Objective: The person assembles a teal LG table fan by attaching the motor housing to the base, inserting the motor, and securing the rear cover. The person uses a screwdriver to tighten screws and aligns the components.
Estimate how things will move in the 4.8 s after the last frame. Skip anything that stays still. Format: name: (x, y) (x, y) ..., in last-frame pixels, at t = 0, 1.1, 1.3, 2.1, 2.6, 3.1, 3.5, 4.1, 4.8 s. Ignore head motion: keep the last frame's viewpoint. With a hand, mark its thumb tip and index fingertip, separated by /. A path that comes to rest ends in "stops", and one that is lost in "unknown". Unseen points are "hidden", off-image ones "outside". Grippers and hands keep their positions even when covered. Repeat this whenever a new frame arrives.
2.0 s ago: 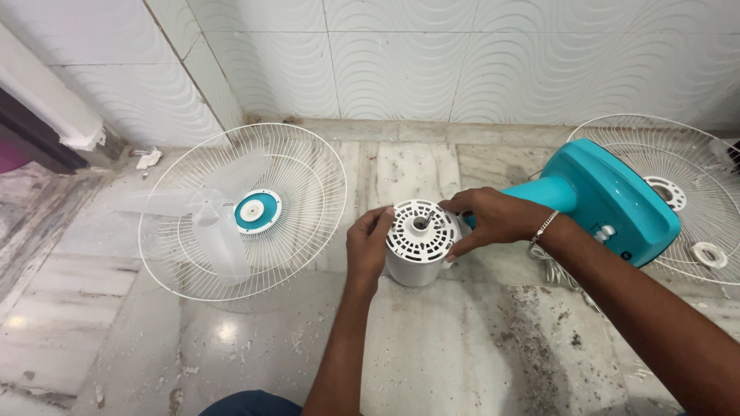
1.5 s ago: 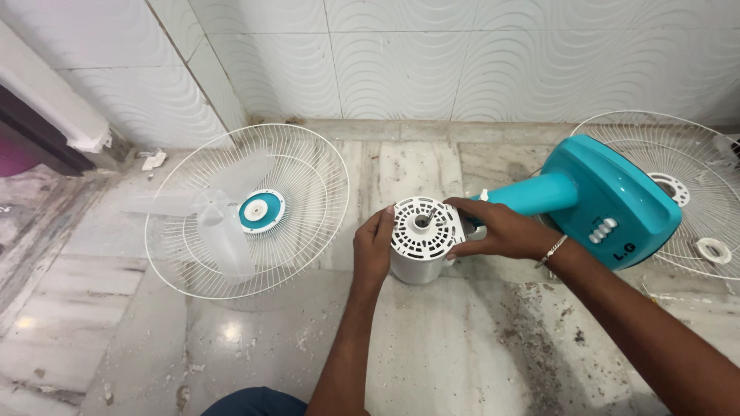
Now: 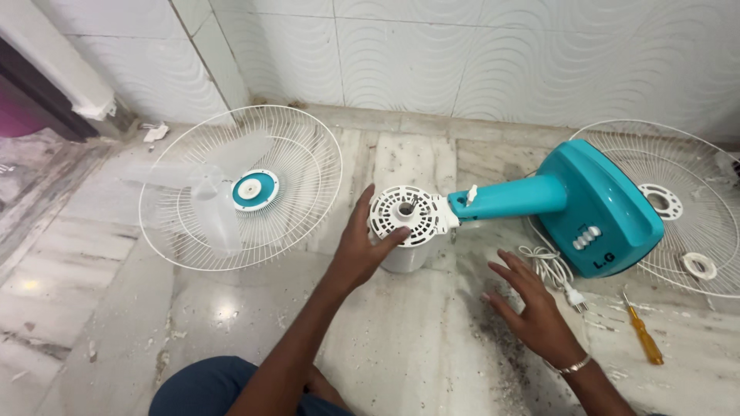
teal table fan body with white motor housing: (517, 198) (511, 188) (511, 192) (505, 192) (498, 186) (501, 186) (500, 186) (506, 191) (510, 191)
left hand: (408, 231)/(371, 187) (421, 252)/(388, 190) (423, 255)/(390, 193) (377, 206)/(383, 196) (375, 204)/(381, 197) (372, 203)/(372, 200) (373, 201)/(375, 198) (377, 201)/(379, 197) (393, 191)/(386, 177)
right hand: (487, 296)/(490, 261) (450, 236)/(440, 232) (449, 235)/(441, 233) (450, 217)/(455, 207) (382, 196)/(382, 201) (378, 196)/(380, 201) (380, 194)/(379, 199) (438, 199)/(436, 185) (440, 206)/(434, 196)

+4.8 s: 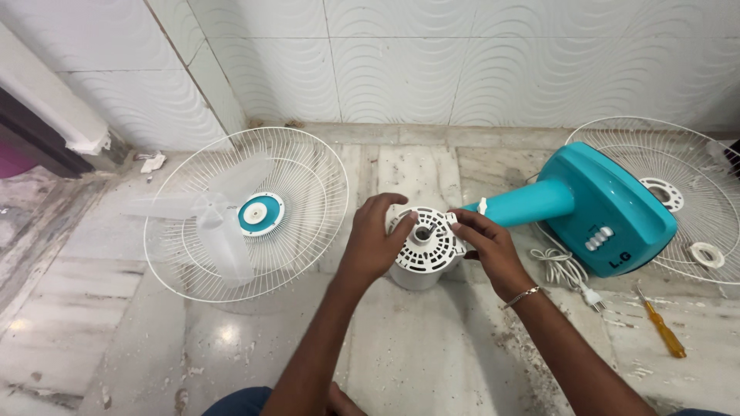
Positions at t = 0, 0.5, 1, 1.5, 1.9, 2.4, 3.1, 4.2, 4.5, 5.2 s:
left hand: (410, 216)/(400, 202) (440, 220)/(438, 221) (445, 224)/(431, 226) (441, 221)/(437, 221) (435, 217)/(435, 220) (439, 219)/(437, 221) (436, 214)/(433, 219) (415, 258)/(396, 219) (403, 242)/(394, 218) (440, 271)/(396, 215)
right hand: (457, 225)/(449, 215) (458, 224)/(451, 220) (456, 222)/(452, 218) (455, 220)/(450, 216) (452, 216)/(444, 212) (451, 213)/(443, 212) (456, 214)/(446, 212) (471, 242)/(463, 237) (472, 244)/(463, 241) (561, 276)/(555, 269)

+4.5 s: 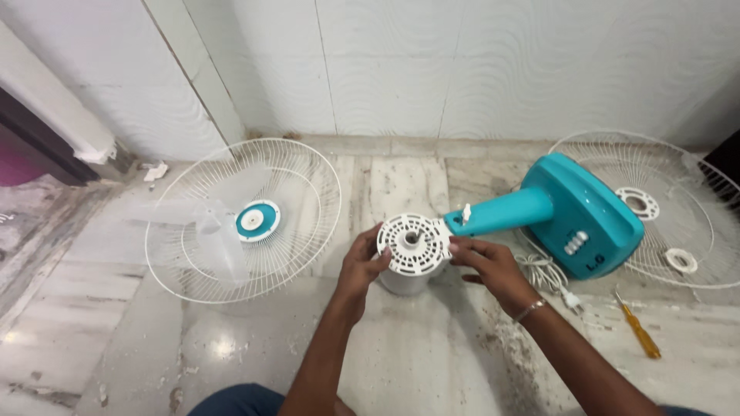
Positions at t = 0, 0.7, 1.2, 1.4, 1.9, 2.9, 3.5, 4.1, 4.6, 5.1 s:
teal table fan body with white motor housing: (506, 211) (503, 212) (508, 214) (511, 215) (510, 214) (506, 209) (524, 164) (491, 195) (449, 206) (448, 208)
left hand: (390, 248)/(382, 225) (424, 276)/(384, 222) (432, 289)/(387, 231) (434, 290)/(388, 231) (433, 287)/(382, 220) (425, 288)/(379, 235) (418, 244)/(362, 184) (399, 177)/(404, 72) (408, 144)/(494, 71) (424, 130)/(515, 83)
right hand: (455, 250)/(448, 248) (541, 282)/(537, 276) (559, 275)/(556, 267) (554, 276)/(553, 267) (566, 272)/(564, 262) (465, 237)/(452, 194) (472, 199)/(456, 156) (447, 195)/(461, 133) (421, 196)/(431, 175) (420, 204)/(429, 188)

